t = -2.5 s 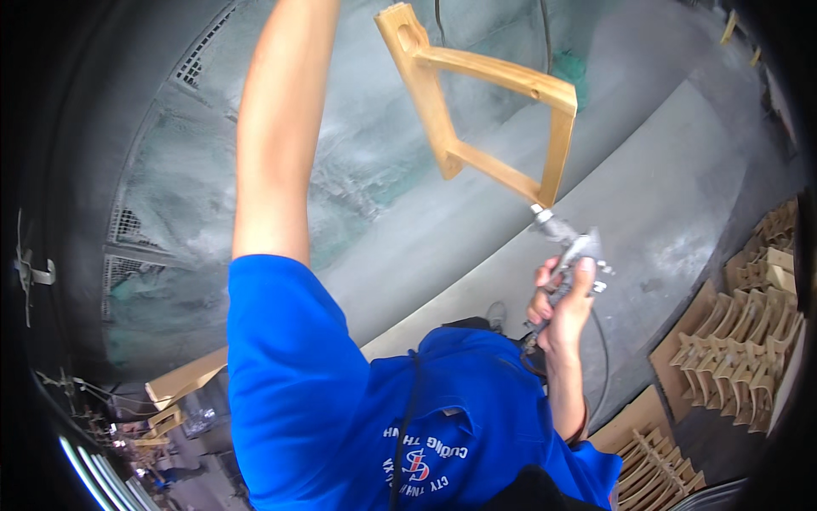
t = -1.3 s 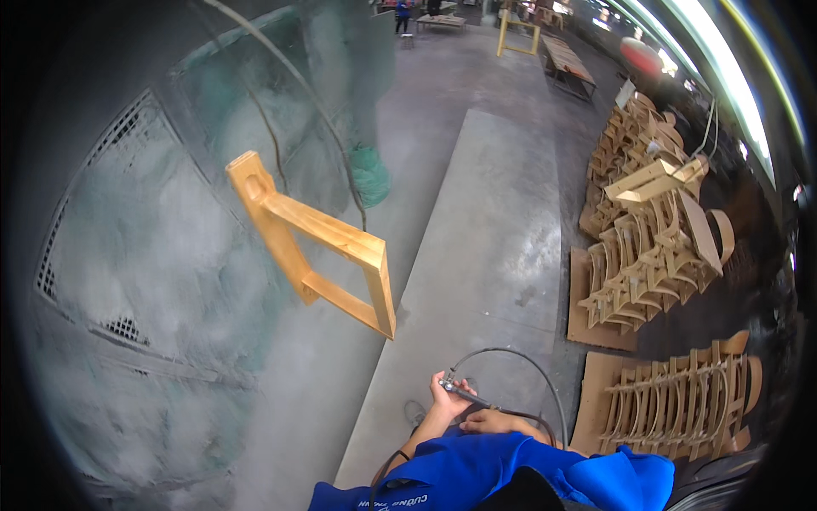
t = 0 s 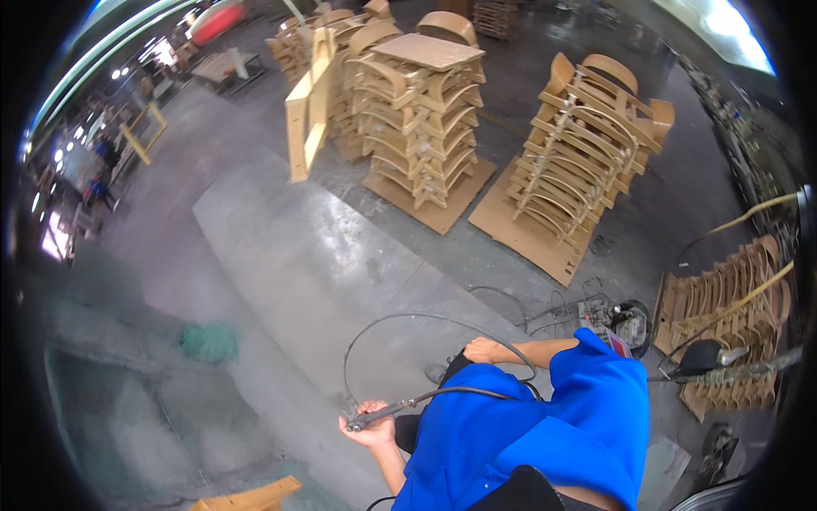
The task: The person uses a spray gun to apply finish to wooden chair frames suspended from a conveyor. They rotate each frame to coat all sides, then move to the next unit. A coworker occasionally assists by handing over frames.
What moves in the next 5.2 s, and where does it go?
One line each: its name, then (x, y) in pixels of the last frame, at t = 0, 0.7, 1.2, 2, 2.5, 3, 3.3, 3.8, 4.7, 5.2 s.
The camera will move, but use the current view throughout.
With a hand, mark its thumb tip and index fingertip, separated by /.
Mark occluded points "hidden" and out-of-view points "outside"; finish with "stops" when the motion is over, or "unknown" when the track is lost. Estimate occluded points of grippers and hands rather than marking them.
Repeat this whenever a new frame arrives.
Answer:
metal spray gun with hoses: (368, 416) (376, 400) (368, 411) (368, 424) (363, 426) (363, 428) (365, 429) (367, 431) (367, 435) (374, 446)
white smartphone: hidden (497, 344) (486, 331) (477, 322) (476, 322) (466, 320) (465, 320) (469, 324) (469, 327) (472, 337)
left hand: (336, 419)/(359, 415) (343, 394)/(367, 396) (336, 409)/(357, 407) (337, 422)/(358, 420) (333, 424)/(354, 422) (334, 428)/(355, 425) (335, 428)/(356, 426) (337, 432)/(358, 429) (341, 437)/(361, 433) (346, 447)/(367, 443)
right hand: (471, 364)/(473, 359) (480, 348)/(496, 347) (470, 340)/(487, 331) (461, 327)/(483, 322) (463, 327)/(482, 320) (451, 331)/(473, 318) (451, 330)/(472, 317) (458, 321)/(475, 321) (461, 321)/(475, 323) (464, 330)/(478, 329)

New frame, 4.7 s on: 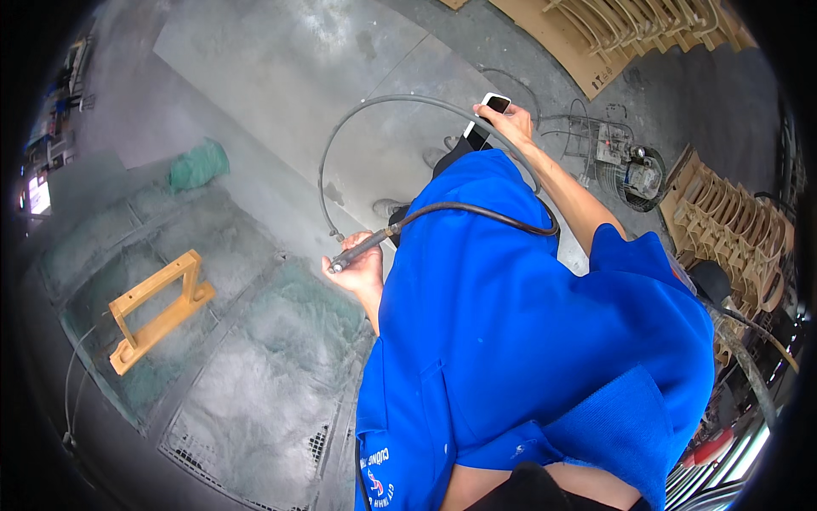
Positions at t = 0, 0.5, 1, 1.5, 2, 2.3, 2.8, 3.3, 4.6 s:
metal spray gun with hoses: (350, 254) (359, 267) (357, 267) (360, 270) (367, 257) (296, 252) (309, 248) (307, 273) (469, 360)
white smartphone: (486, 119) (488, 131) (486, 133) (487, 139) hidden hidden hidden hidden hidden
wooden chair side frame: hidden hidden hidden hidden hidden hidden (405, 488) (405, 488) (422, 474)
left hand: (320, 259)/(343, 252) (326, 272)/(350, 265) (326, 272)/(349, 265) (328, 276)/(352, 268) (339, 265)/(359, 257) (273, 269)/(287, 254) (337, 251)/(293, 223) (350, 318)/(331, 311) (440, 469)/(442, 467)
right hand: (477, 110)/(494, 115) (479, 122)/(496, 123) (478, 125)/(496, 122) (506, 113)/(500, 124) (481, 170)/(478, 151) (435, 216)/(416, 198) (340, 240)/(302, 236) (315, 279)/(320, 264) (482, 369)/(475, 353)

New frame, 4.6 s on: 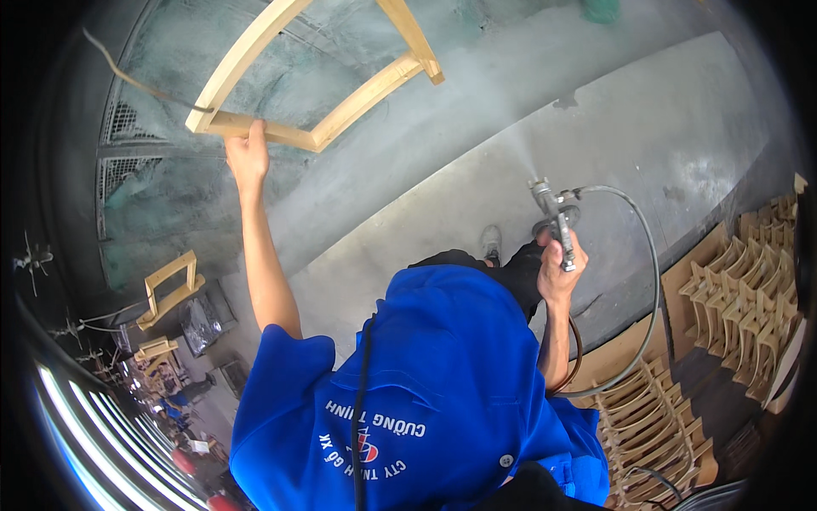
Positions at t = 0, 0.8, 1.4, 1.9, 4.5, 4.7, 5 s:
metal spray gun with hoses: (557, 220) (687, 175) (612, 111) (661, 50) hidden hidden hidden
wooden chair side frame: (319, 70) (332, 52) (335, 29) outside hidden outside outside
left hand: (260, 122)/(256, 127) (275, 110)/(277, 105) (265, 98)/(257, 91) unknown
right hand: (547, 238)/(550, 228) (736, 200)/(671, 176) (620, 98)/(603, 125) (661, 46)/(652, 38) unknown

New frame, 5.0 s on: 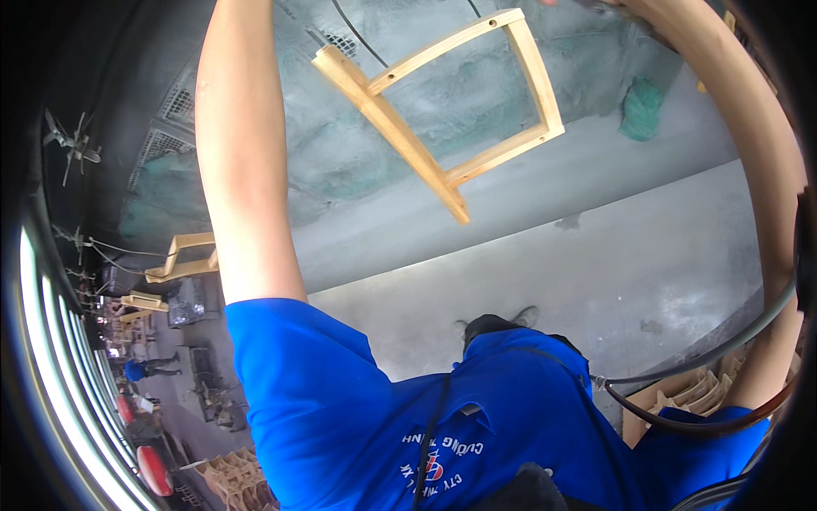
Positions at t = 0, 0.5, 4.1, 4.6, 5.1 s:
metal spray gun with hoses: (515, 62) (563, 107) (510, 434) (522, 404) (380, 358)
wooden chair side frame: (449, 105) (445, 105) hidden (526, 246) (526, 246)
right hand: outside (565, 137)/(560, 90) (517, 445)/(501, 431) (524, 423)/(526, 398) (389, 377)/(378, 350)

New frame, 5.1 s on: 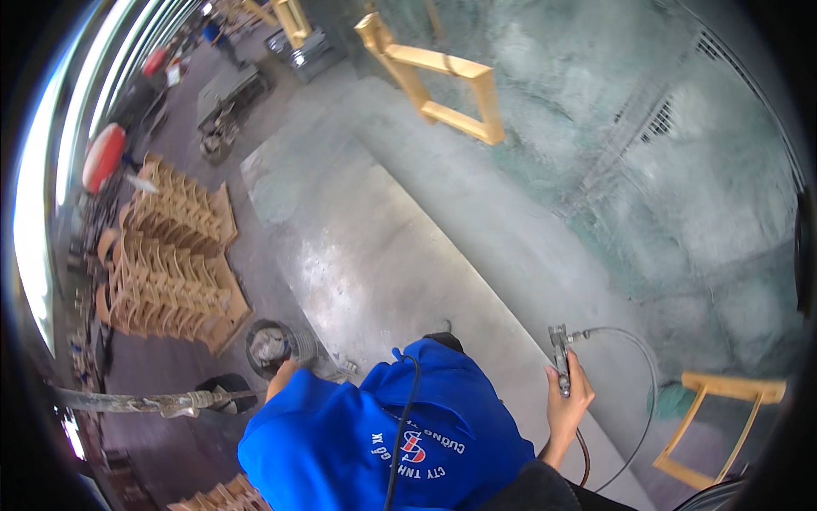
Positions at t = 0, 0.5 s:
metal spray gun with hoses: (560, 355) (469, 267)
left hand: (330, 349)/(323, 345) (372, 293)/(374, 304)
right hand: (546, 370)/(569, 352) (462, 284)/(472, 256)

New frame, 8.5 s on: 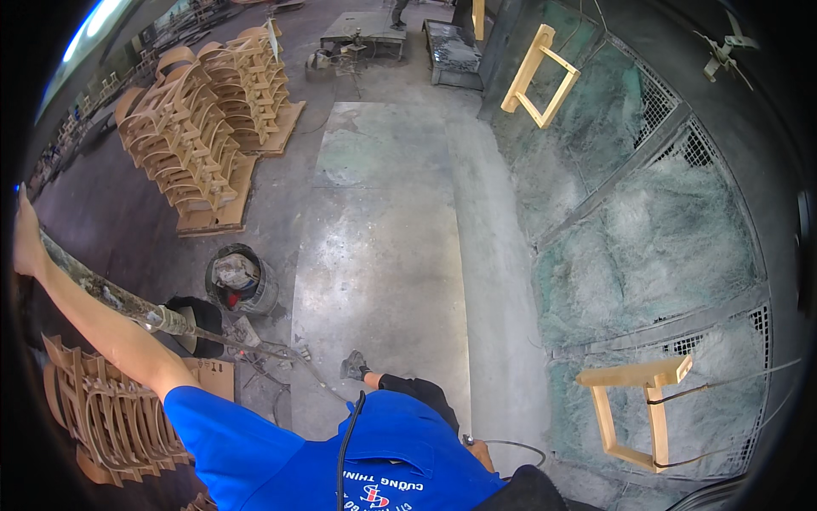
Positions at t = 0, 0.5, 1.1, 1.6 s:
metal spray gun with hoses: (468, 442) (468, 442) (470, 440) (474, 460)
right hand: (459, 445)/(464, 444) (459, 442)/(465, 441) (460, 444)/(463, 443) (465, 461)/(469, 463)

